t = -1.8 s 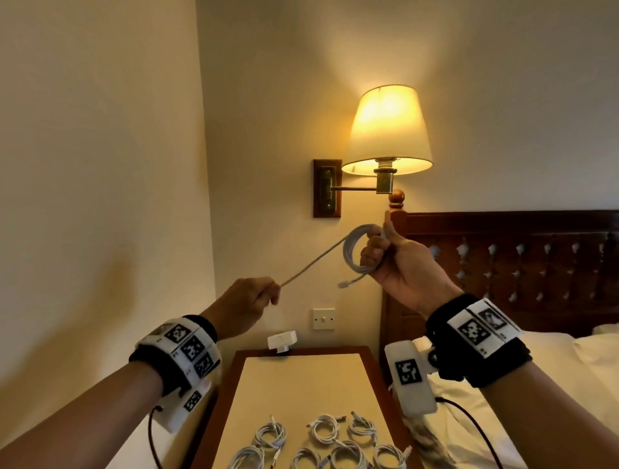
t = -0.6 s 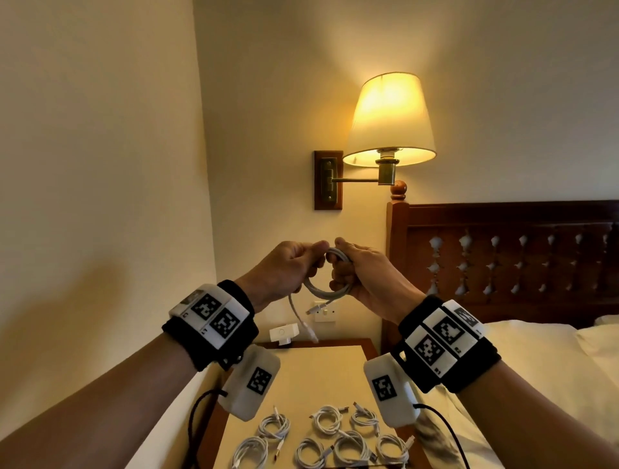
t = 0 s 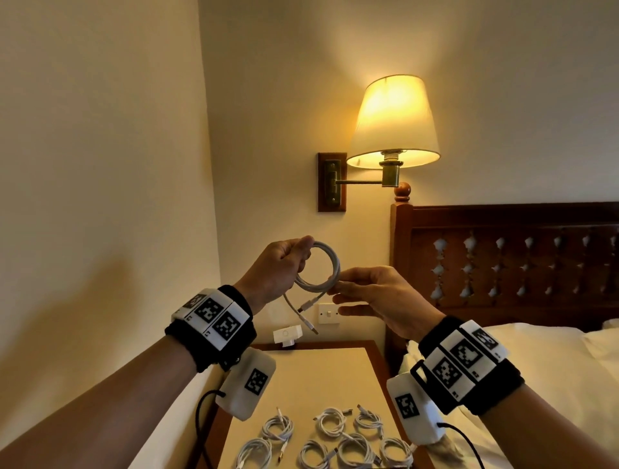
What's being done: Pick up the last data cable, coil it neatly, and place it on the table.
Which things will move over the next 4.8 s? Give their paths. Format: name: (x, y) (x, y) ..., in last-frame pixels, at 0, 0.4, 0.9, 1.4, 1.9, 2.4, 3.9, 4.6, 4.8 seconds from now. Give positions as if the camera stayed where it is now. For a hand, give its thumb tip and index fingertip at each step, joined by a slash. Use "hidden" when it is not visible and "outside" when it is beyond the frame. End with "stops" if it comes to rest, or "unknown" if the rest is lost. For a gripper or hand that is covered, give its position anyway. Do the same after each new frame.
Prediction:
white data cable: (316, 268) (315, 270) (314, 273) (324, 266) (318, 259) (328, 260) (340, 255) (340, 258) (330, 267)
left hand: (311, 234)/(310, 261) (305, 238)/(307, 263) (309, 248)/(312, 267) (315, 235)/(318, 264) (307, 223)/(308, 250) (307, 246)/(319, 258) (322, 269)/(327, 288) (322, 248)/(334, 295) (302, 235)/(313, 243)
right hand: (338, 284)/(329, 283) (333, 291)/(323, 283) (343, 265)/(333, 265) (330, 265)/(346, 247) (333, 260)/(324, 274) (353, 249)/(336, 258) (363, 251)/(346, 255) (358, 241)/(343, 255) (343, 246)/(332, 263)

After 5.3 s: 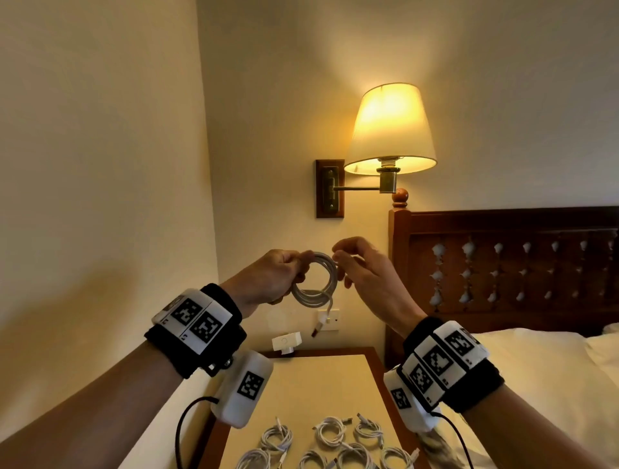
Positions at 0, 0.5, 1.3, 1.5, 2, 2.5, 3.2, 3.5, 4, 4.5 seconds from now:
white data cable: (315, 280) (312, 252) (325, 258) (328, 263) (334, 267) (332, 273) (327, 273) (322, 275) (329, 282) (341, 276)
left hand: (312, 248)/(311, 272) (292, 234)/(305, 250) (305, 238)/(317, 253) (310, 245)/(320, 262) (320, 249)/(327, 268) (317, 248)/(325, 270) (318, 242)/(321, 270) (316, 242)/(317, 269) (324, 247)/(326, 276) (332, 253)/(340, 275)
right hand: (336, 255)/(331, 247) (351, 258)/(341, 247) (346, 269)/(333, 270) (345, 260)/(338, 250) (336, 250)/(333, 242) (333, 264)/(338, 247) (367, 278)/(355, 260) (356, 265)/(339, 262) (333, 275)/(335, 245) (347, 257)/(349, 246)

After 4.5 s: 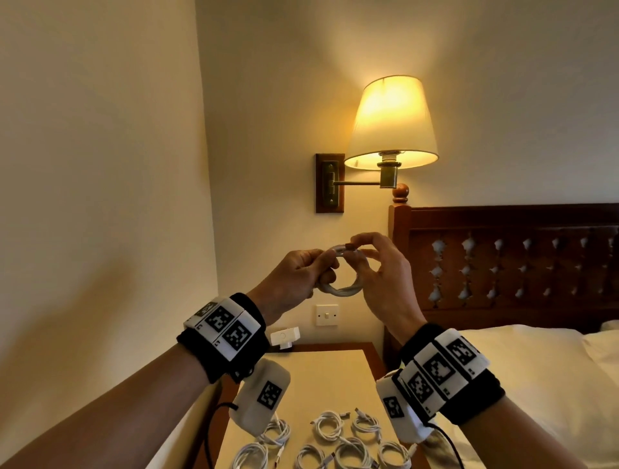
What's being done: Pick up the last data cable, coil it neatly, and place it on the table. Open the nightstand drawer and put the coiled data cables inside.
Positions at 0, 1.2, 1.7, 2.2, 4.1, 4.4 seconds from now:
white data cable: (340, 271) (337, 298) hidden hidden (294, 408) (294, 408)
left hand: (331, 248)/(340, 269) (325, 298)/(321, 297) unknown
right hand: (347, 252)/(349, 241) (361, 313)/(365, 293) unknown

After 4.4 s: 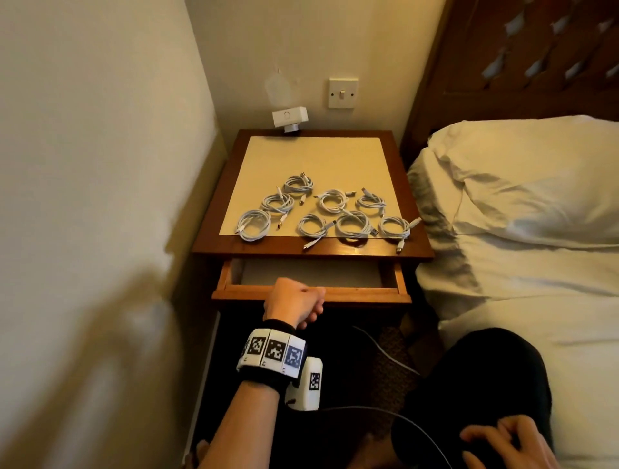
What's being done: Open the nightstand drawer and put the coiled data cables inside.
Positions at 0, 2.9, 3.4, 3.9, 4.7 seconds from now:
coiled white data cable: (395, 228) hidden hidden hidden (373, 321)
wooden nightstand drawer: (311, 282) (311, 326) stops

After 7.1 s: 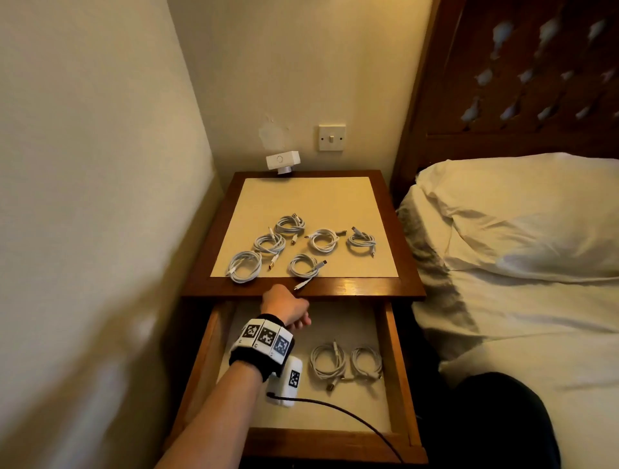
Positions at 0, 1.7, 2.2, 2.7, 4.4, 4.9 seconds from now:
coiled white data cable: (305, 267) hidden (290, 361) stops

